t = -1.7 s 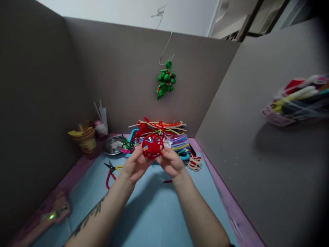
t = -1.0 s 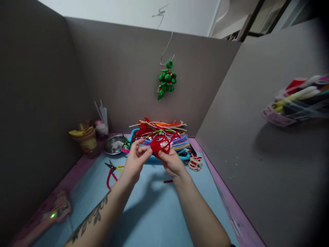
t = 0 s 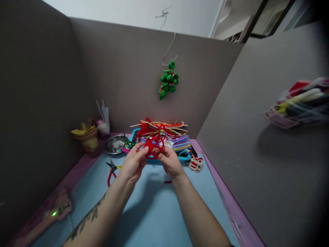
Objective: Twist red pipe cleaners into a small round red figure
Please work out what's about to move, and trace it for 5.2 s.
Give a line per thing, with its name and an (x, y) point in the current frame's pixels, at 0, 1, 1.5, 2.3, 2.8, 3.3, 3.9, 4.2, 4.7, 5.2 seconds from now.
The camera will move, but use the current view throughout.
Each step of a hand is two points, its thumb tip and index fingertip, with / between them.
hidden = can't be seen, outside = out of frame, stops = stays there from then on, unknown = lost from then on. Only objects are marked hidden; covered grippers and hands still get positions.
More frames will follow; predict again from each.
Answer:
round red pipe cleaner figure: (154, 147) (155, 151) (150, 150) (152, 154) (158, 147) (151, 149) (153, 150) (154, 151) (153, 151) (151, 151)
left hand: (150, 147)/(145, 144) (152, 148)/(146, 142) (146, 145)/(143, 142) (149, 148)/(147, 142) (148, 147)/(146, 142) (152, 148)/(144, 138) (155, 151)/(147, 138) (158, 153)/(150, 139) (156, 154)/(151, 138) (156, 152)/(146, 137)
right hand: (159, 153)/(157, 151) (155, 153)/(156, 155) (155, 154)/(153, 153) (159, 152)/(157, 149) (167, 150)/(164, 148) (158, 154)/(156, 146) (161, 151)/(161, 153) (161, 149)/(162, 152) (159, 150)/(161, 154) (158, 150)/(158, 155)

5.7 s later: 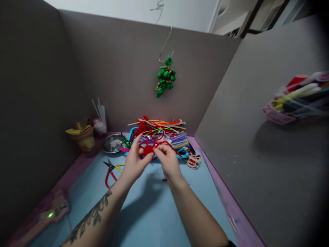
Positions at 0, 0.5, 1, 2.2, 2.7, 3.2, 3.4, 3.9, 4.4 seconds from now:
round red pipe cleaner figure: (148, 149) (145, 147) (146, 148) (143, 145) (142, 146) (146, 146) (146, 147) (148, 148) (148, 149)
left hand: (154, 152)/(143, 134) (149, 149)/(137, 133) (150, 151)/(141, 134) (145, 145)/(135, 134) (146, 146)/(136, 133) (149, 149)/(140, 135) (151, 151)/(142, 136) (154, 153)/(146, 137) (153, 155)/(147, 140)
right hand: (154, 148)/(155, 153) (164, 148)/(164, 144) (162, 150)/(162, 151) (153, 157)/(152, 151) (143, 169)/(142, 173) (159, 150)/(155, 151) (157, 151)/(152, 149) (156, 152)/(152, 153) (156, 152)/(154, 155)

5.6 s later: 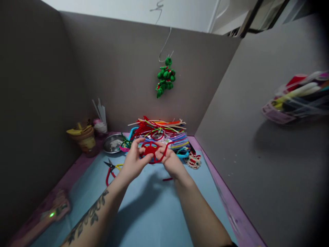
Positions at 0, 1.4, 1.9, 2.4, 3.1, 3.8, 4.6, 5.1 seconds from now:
left hand: (154, 154)/(146, 141) (151, 150)/(144, 140) (153, 154)/(147, 139) (151, 153)/(145, 138) (143, 144)/(137, 134) (147, 146)/(141, 138) (151, 150)/(144, 142) (147, 146)/(141, 140)
right hand: (154, 151)/(152, 152) (154, 151)/(155, 151) (156, 152)/(157, 157) (154, 152)/(156, 156) (159, 147)/(158, 152) (153, 150)/(154, 150) (155, 150)/(156, 153) (159, 146)/(158, 150)

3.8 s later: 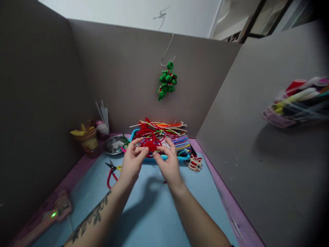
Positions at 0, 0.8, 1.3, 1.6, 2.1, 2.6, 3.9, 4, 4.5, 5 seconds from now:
round red pipe cleaner figure: (152, 146) (153, 147) (156, 147) (154, 148) (153, 149) (153, 149) (148, 156) (148, 153) (155, 143) (157, 145)
right hand: (155, 152)/(156, 152) (157, 152)/(157, 155) (161, 148)/(160, 152) (157, 151)/(157, 152) (154, 152)/(155, 156) (152, 155)/(153, 158) (155, 157)/(154, 159) (155, 155)/(155, 157) (161, 149)/(160, 149) (159, 148)/(157, 143)

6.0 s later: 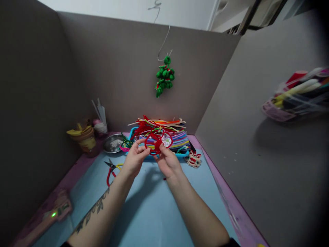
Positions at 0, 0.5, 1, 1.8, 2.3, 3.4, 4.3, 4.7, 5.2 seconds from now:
round red pipe cleaner figure: (156, 144) (159, 142) (151, 143) (152, 146) (150, 144) (151, 145) (149, 144) (149, 144) (152, 145)
left hand: (152, 150)/(146, 141) (151, 149)/(140, 137) (148, 145)/(138, 136) (148, 145)/(141, 137) (149, 146)/(141, 138) (150, 147)/(142, 141) (150, 147)/(141, 142) (151, 147)/(140, 142) (155, 150)/(145, 143)
right hand: (159, 143)/(159, 143) (159, 143)/(160, 145) (148, 152)/(147, 148) (160, 148)/(157, 148) (153, 152)/(153, 148) (155, 148)/(156, 146) (153, 151)/(152, 154) (155, 149)/(156, 150) (157, 146)/(158, 148)

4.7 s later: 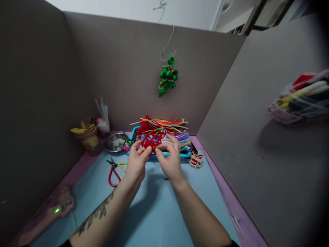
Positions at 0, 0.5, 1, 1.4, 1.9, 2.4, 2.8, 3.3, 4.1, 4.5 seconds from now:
round red pipe cleaner figure: (151, 143) (154, 145) (153, 145) (151, 145) (155, 150) (153, 150) (151, 148) (150, 145) (151, 146) (150, 144)
left hand: (153, 147)/(143, 141) (158, 149)/(147, 143) (157, 150)/(146, 140) (157, 149)/(144, 137) (158, 153)/(149, 140) (157, 151)/(148, 139) (155, 150)/(146, 138) (153, 147)/(144, 137) (153, 148)/(144, 137) (151, 146)/(141, 136)
right hand: (157, 149)/(158, 149) (160, 146)/(160, 148) (159, 146)/(158, 150) (156, 147)/(156, 149) (169, 145)/(164, 143) (165, 146)/(163, 145) (162, 148)/(163, 151) (167, 144)/(166, 140) (159, 150)/(160, 153) (161, 150)/(162, 139)

